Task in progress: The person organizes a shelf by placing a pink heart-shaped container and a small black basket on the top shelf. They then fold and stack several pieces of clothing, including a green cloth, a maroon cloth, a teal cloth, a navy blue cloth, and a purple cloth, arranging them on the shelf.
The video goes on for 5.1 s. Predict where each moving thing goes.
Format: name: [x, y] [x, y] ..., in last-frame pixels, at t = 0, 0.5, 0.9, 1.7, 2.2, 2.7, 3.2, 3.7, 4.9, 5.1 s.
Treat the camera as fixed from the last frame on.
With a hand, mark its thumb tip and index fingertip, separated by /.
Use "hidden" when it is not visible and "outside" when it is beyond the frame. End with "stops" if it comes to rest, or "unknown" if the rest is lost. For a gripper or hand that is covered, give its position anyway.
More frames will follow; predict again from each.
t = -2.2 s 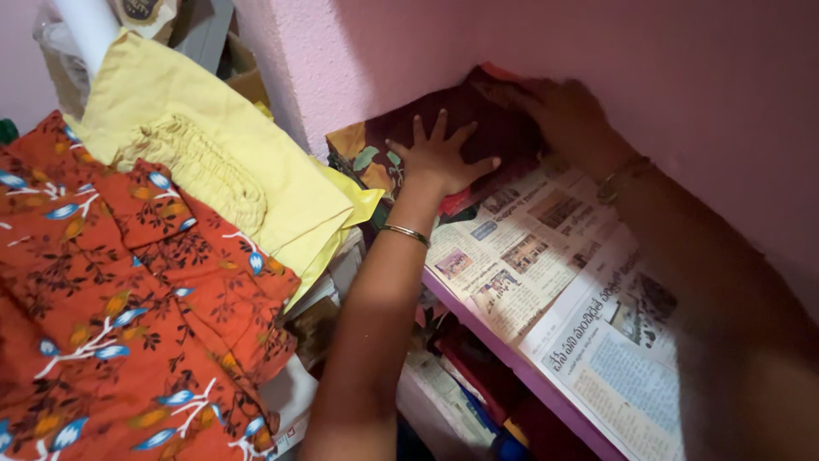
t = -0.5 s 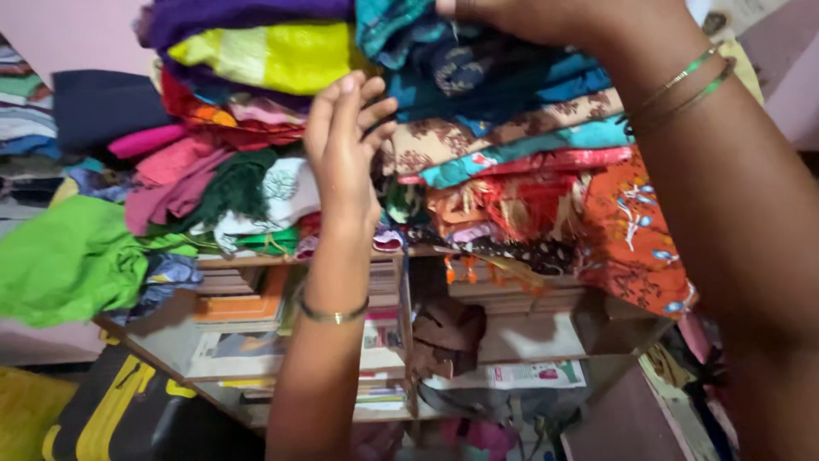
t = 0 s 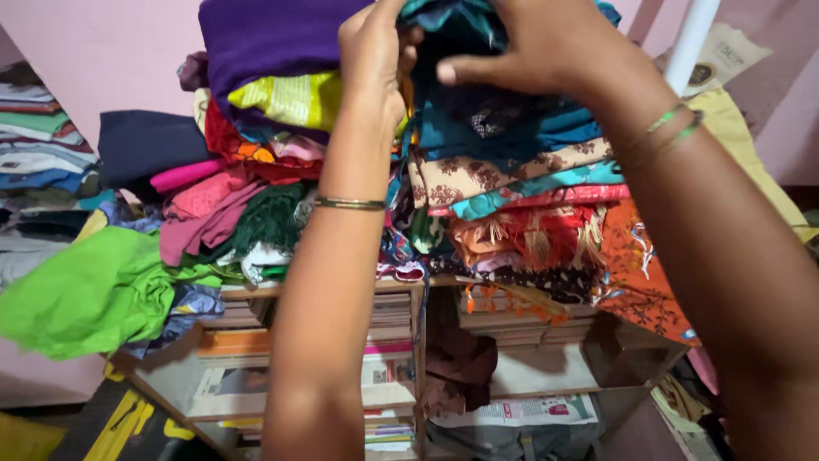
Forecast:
teal floral cloth: [448, 18] [407, 14] [415, 160] [381, 313] outside outside outside outside hidden hidden
left hand: outside/[410, 0] [356, 42]/[402, 25] [329, 228]/[389, 170] [355, 329]/[370, 323] outside/[526, 450] outside outside outside unknown

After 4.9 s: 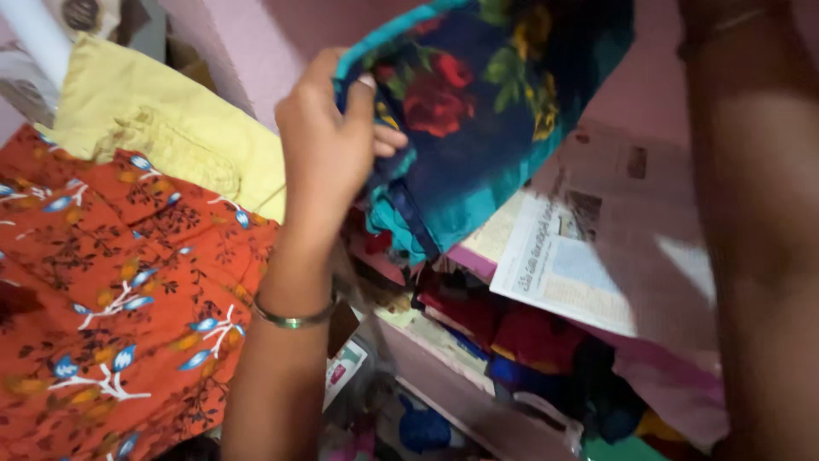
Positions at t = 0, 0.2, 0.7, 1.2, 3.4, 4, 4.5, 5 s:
teal floral cloth: [476, 109] [394, 67] [324, 99] [368, 85] hidden hidden hidden hidden
left hand: [365, 80]/[372, 70] [300, 40]/[296, 21] [323, 172]/[319, 151] [355, 54]/[328, 54] unknown

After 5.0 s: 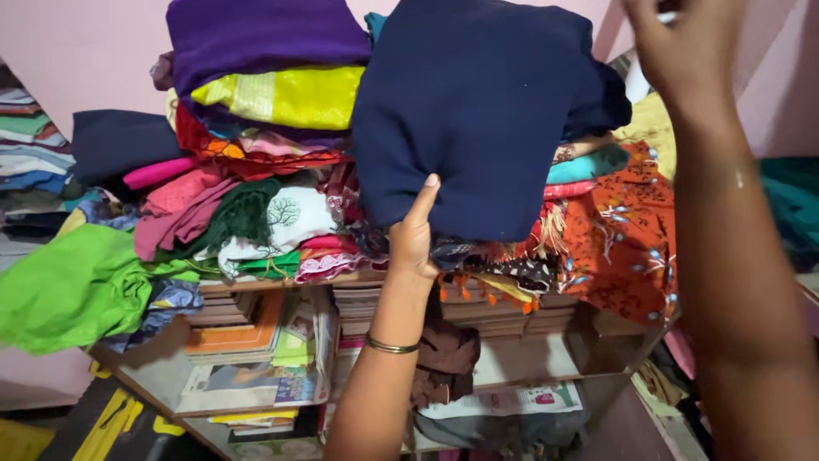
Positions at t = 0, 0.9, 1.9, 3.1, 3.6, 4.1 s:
navy blue cloth: [473, 118] [518, 284] outside outside outside outside
left hand: [434, 178]/[425, 159] [480, 405]/[477, 361] outside outside outside outside

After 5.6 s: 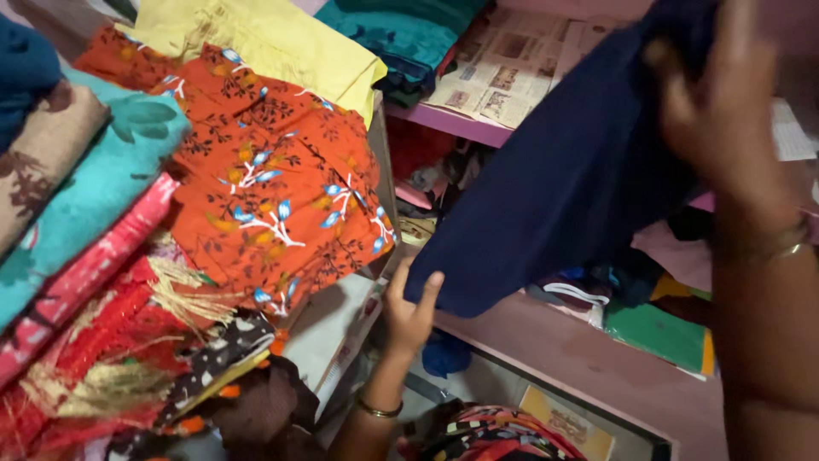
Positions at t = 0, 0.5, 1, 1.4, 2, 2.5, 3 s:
navy blue cloth: [569, 173] outside outside outside outside outside outside
left hand: [439, 273]/[432, 263] [486, 3]/outside outside outside outside outside [380, 178]/[367, 158]

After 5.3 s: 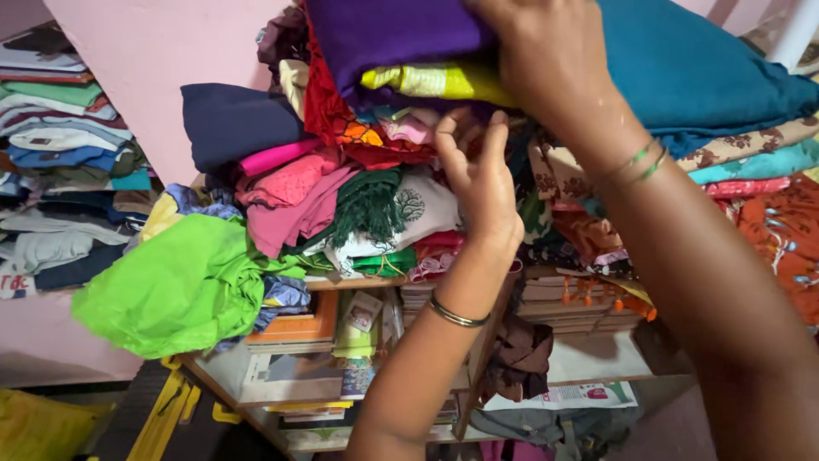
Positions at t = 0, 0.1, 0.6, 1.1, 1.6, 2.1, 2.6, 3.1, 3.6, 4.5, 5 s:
purple and yellow folded cloth: [409, 45] [404, 45] [416, 43] [400, 67] [393, 192] [429, 355] outside hidden outside outside outside
left hand: [498, 117]/[470, 110] [496, 116]/[470, 107] [458, 94]/[450, 71] [470, 142]/[453, 108] [401, 247]/[386, 223] outside/[419, 404] outside outside outside outside outside
right hand: [502, 41]/[480, 16] [497, 52]/[477, 21] [502, 99]/[488, 14] unknown

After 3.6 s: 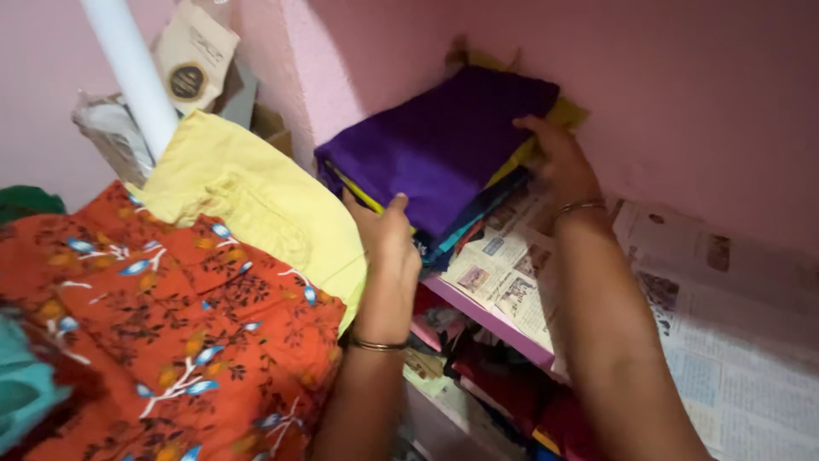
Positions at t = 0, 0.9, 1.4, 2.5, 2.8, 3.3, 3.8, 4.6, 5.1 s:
purple and yellow folded cloth: [442, 143] [447, 144] [424, 163] [429, 164] [429, 167] [442, 173] [429, 172] [420, 169] [416, 179]
left hand: [405, 190]/[356, 175] [396, 106]/[404, 91] [417, 213]/[420, 192] [460, 289]/[465, 262] [439, 309]/[443, 263] [432, 283]/[441, 262] [421, 284]/[433, 263] [465, 241]/[472, 204] [484, 241]/[470, 213]
right hand: [518, 118]/[522, 113] [531, 112]/[521, 102] [538, 131]/[538, 127] [553, 180]/[557, 160] [528, 191]/[535, 180] [534, 195]/[544, 187] [535, 181]/[538, 170] [514, 164]/[506, 127] [492, 121]/[476, 111]

